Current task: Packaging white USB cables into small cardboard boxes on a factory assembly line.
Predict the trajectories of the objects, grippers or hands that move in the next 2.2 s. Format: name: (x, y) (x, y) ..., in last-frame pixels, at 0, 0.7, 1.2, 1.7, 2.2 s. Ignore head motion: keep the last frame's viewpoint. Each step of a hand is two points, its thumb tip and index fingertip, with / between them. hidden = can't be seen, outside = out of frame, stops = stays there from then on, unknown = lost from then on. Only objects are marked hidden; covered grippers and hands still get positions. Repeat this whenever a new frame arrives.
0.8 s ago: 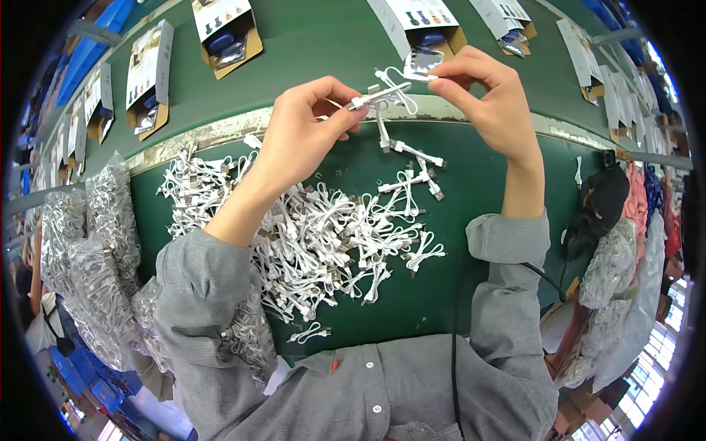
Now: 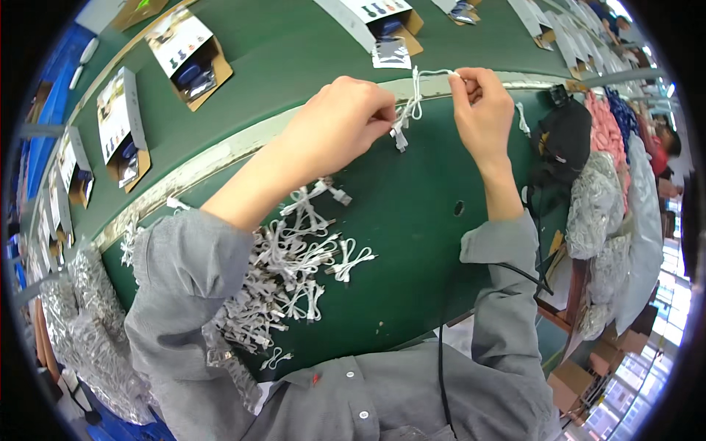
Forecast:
white bundled USB cable: (419, 84) (406, 81) (478, 69) (525, 53) (533, 52)
white bundled USB cable: (403, 121) (414, 97) (480, 96) (463, 76) (428, 15)
left hand: (385, 122)/(384, 119) (413, 114)/(402, 107) (485, 84)/(471, 78) (462, 61)/(460, 55) (431, 36)/(433, 35)
right hand: (446, 79)/(451, 80) (419, 83)/(424, 87) (490, 78)/(490, 77) (536, 56)/(534, 54) (538, 43)/(537, 41)

